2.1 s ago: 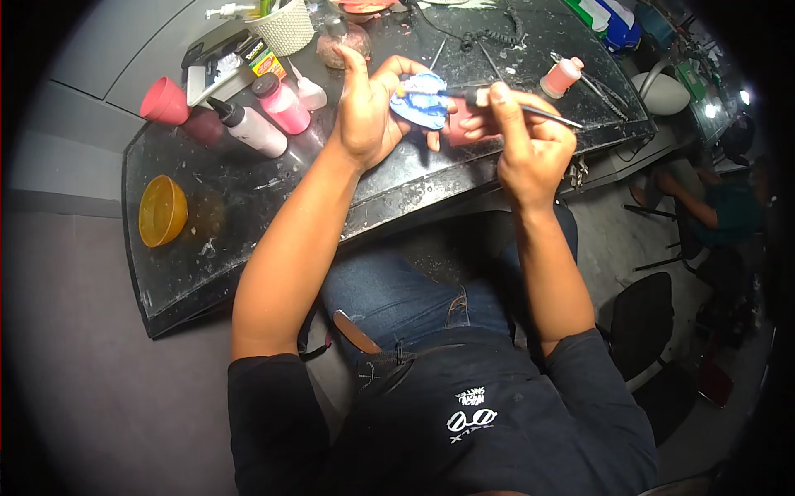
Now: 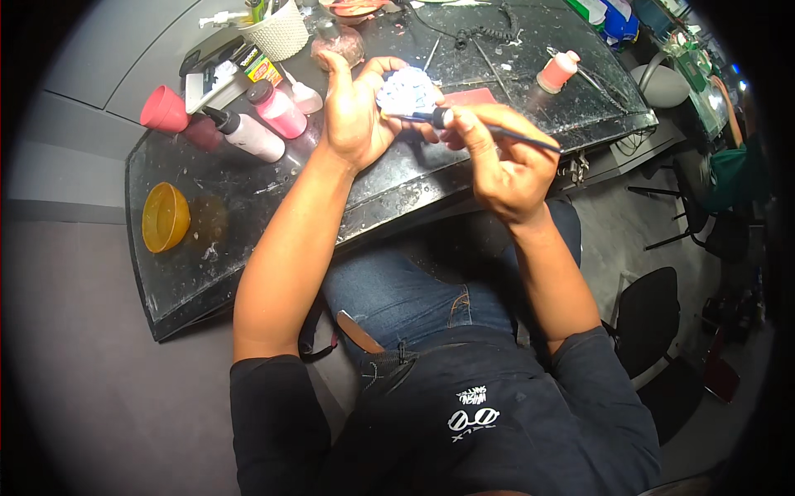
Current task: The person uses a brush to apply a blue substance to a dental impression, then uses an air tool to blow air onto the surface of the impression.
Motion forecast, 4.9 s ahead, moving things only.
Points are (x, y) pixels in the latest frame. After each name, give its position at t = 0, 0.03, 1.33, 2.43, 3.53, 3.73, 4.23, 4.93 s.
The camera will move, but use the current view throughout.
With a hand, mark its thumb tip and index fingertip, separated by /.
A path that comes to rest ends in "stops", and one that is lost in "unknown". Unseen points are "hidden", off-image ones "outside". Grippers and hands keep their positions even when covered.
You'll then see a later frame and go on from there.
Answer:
blue dental cast: (409, 94) (409, 95) (408, 100) (396, 90) (396, 83) (399, 80) stops
black-handled brush with bottle cap: (450, 119) (455, 112) (469, 93) (440, 109) (450, 104) (449, 114) (467, 108) (469, 117)
left hand: (314, 48)/(410, 61) (315, 49)/(411, 62) (320, 45)/(412, 66) (303, 48)/(401, 58) (295, 50)/(393, 49) (303, 50)/(396, 48) (324, 56)/(402, 48) (311, 53)/(384, 46)
right hand: (456, 118)/(454, 113) (460, 114)/(458, 108) (475, 92)/(472, 87) (446, 99)/(444, 100) (450, 109)/(451, 103) (451, 111)/(452, 105) (472, 106)/(474, 99) (490, 112)/(486, 105)

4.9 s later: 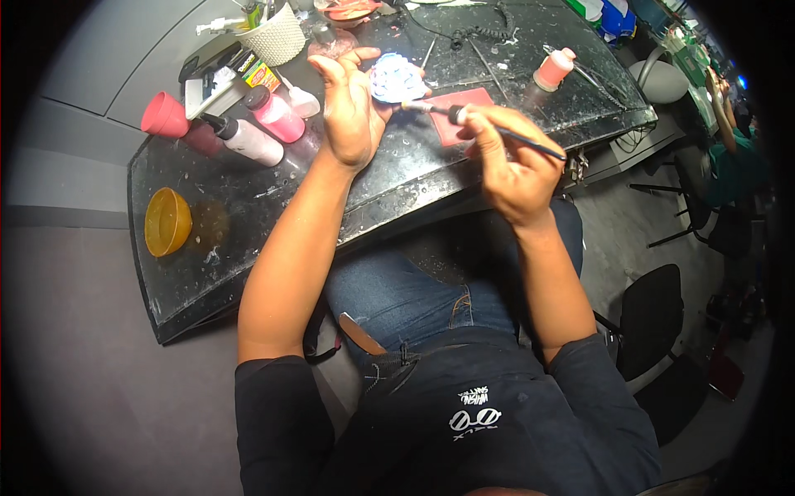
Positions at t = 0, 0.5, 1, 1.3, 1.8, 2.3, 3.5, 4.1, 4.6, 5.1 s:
blue dental cast: (396, 79) (399, 84) (405, 96) (410, 97) (400, 95) (403, 95) (396, 91) (395, 94) (397, 92) (395, 101)
black-handled brush with bottle cap: (466, 118) (466, 124) (497, 106) (474, 99) (453, 113) (463, 123) (446, 102) (453, 106) (464, 98) (441, 99)
left hand: (309, 57)/(381, 49) (308, 58)/(381, 51) (323, 56)/(402, 54) (333, 57)/(410, 58) (321, 53)/(402, 59) (322, 50)/(403, 58) (302, 53)/(400, 58) stops
right hand: (486, 112)/(482, 105) (479, 119)/(472, 116) (501, 103)/(492, 99) (495, 99)/(490, 94) (464, 109)/(465, 102) (455, 127)/(458, 121) (448, 102)/(450, 94) (445, 102)/(450, 93) (455, 102)/(460, 88) (455, 99)/(459, 83)

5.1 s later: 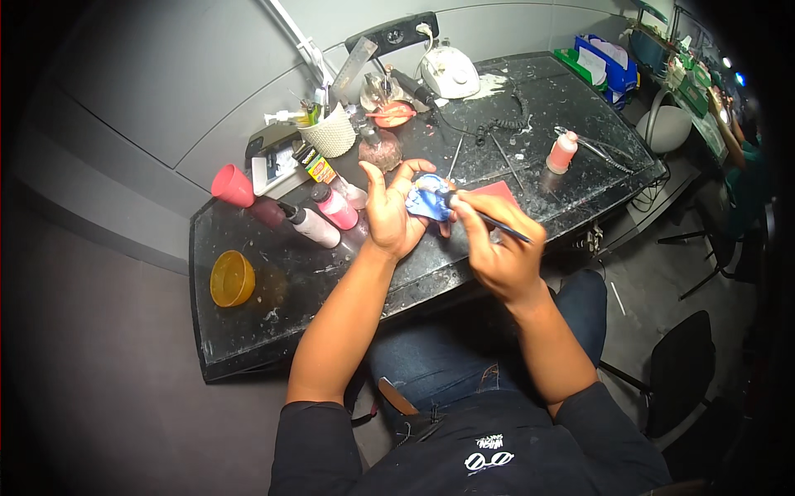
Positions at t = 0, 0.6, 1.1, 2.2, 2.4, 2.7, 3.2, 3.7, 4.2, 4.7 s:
blue dental cast: (429, 198) (429, 194) (425, 188) (412, 195) (415, 195) (417, 193) (415, 188) (409, 217) (408, 217) (409, 211)
black-handled brush with bottle cap: (460, 203) (473, 206) (502, 219) (549, 205) (547, 206) (546, 206) (548, 209) (549, 203) (549, 204) hidden
left hand: (357, 158)/(428, 163) (358, 158)/(425, 163) (350, 157)/(423, 158) (301, 184)/(405, 144) (305, 189)/(413, 149) (323, 193)/(415, 149) (385, 203)/(417, 141) (361, 170)/(450, 167) (360, 170)/(447, 166) (356, 172)/(442, 175)
right hand: (470, 202)/(472, 190) (475, 205)/(477, 192) (509, 216)/(505, 213) (559, 204)/(556, 196) stops

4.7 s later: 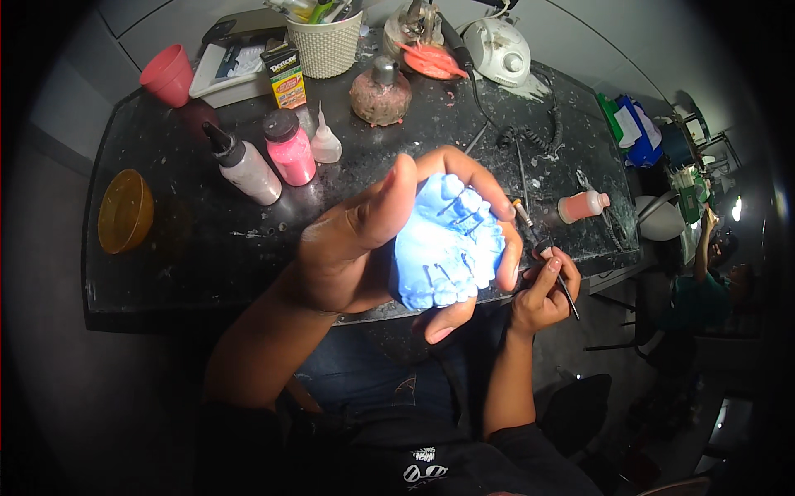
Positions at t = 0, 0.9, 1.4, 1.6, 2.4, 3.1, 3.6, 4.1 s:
blue dental cast: (447, 243) (445, 246) (446, 251) (446, 252) (450, 228) (450, 187) (437, 175) (437, 172)
black-handled brush with bottle cap: hidden hidden hidden (545, 252) (547, 251) (548, 256) (546, 275) (529, 278)
left hand: (390, 130)/(508, 200) (354, 133)/(513, 204) (330, 150)/(510, 215) (344, 150)/(512, 220) (363, 117)/(511, 196) (408, 111)/(487, 158) (401, 107)/(473, 129) (399, 104)/(469, 122)

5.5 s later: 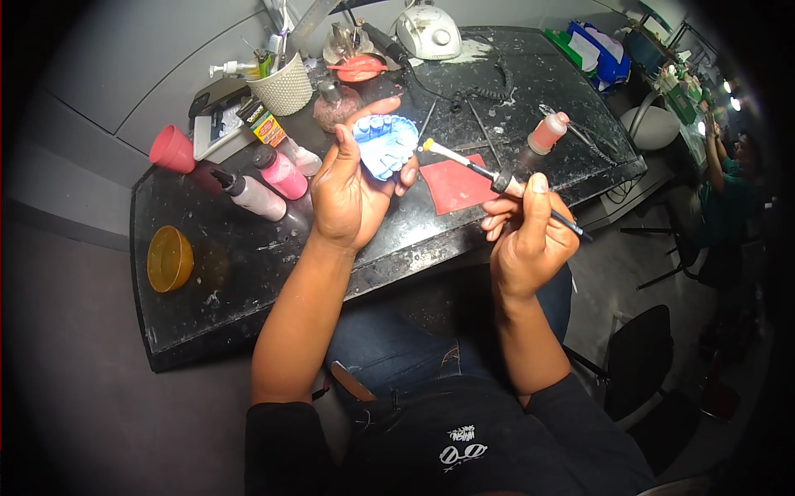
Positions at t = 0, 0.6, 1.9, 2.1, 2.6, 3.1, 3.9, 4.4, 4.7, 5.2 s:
blue dental cast: (385, 145) (381, 146) (398, 154) (395, 153) (390, 151) (390, 153) (398, 159) (399, 151) (396, 143) (396, 142)
black-handled brush with bottle cap: (506, 185) (448, 236) (485, 202) (497, 196) (475, 199) (476, 189) (463, 182) (467, 186) (461, 191) (459, 197)
left hand: (332, 118)/(391, 96) (328, 119)/(391, 101) (349, 121)/(409, 111) (343, 119)/(407, 107) (339, 116)/(404, 106) (342, 115)/(405, 122) (358, 120)/(403, 129) (355, 124)/(388, 116) (356, 125)/(386, 110) (355, 124)/(388, 109)
right hand: (535, 179)/(501, 182) (478, 232)/(469, 226) (511, 209)/(500, 188) (522, 204)/(510, 188) (507, 201)/(490, 189) (510, 188)/(497, 175) (482, 189)/(477, 170) (477, 192)/(470, 181) (477, 200)/(467, 192) (483, 197)/(473, 187)

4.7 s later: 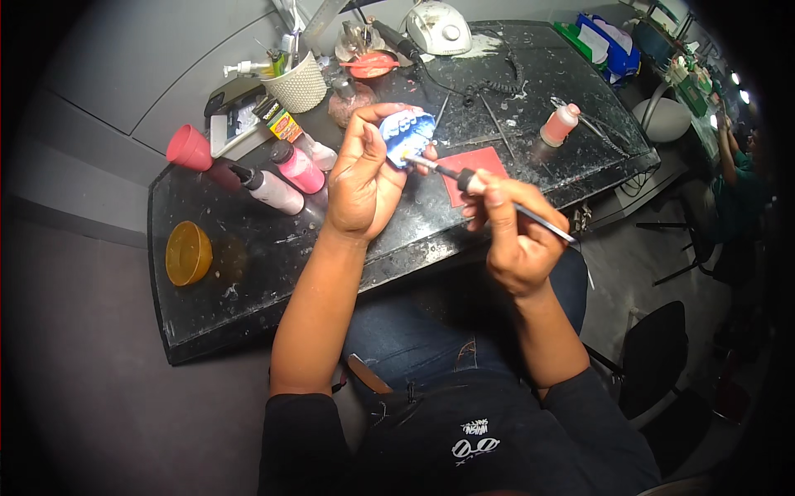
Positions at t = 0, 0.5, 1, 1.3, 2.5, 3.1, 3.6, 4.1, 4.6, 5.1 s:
blue dental cast: (407, 138) (407, 137) (408, 137) (408, 137) (403, 138) (403, 140) (402, 141) (395, 139) (386, 128) (386, 125)
black-handled brush with bottle cap: (472, 182) (470, 189) (475, 189) (490, 174) (470, 188) (489, 180) (529, 180) (631, 142) (612, 94) (570, 107)
left hand: (368, 121)/(397, 106) (367, 120)/(399, 105) (369, 121)/(400, 105) (367, 119)/(402, 106) (361, 117)/(398, 114) (358, 119)/(407, 114) (358, 120)/(402, 113) (354, 118)/(393, 110) (347, 111)/(385, 103) (349, 108)/(382, 100)
right hand: (487, 191)/(477, 184) (493, 188)/(483, 178) (499, 185)/(486, 174) (500, 184)/(492, 174) (473, 204)/(475, 188) (503, 193)/(497, 176) (549, 191)/(539, 174) (652, 144)/(634, 138) (610, 76)/(610, 90) (552, 110)/(570, 101)

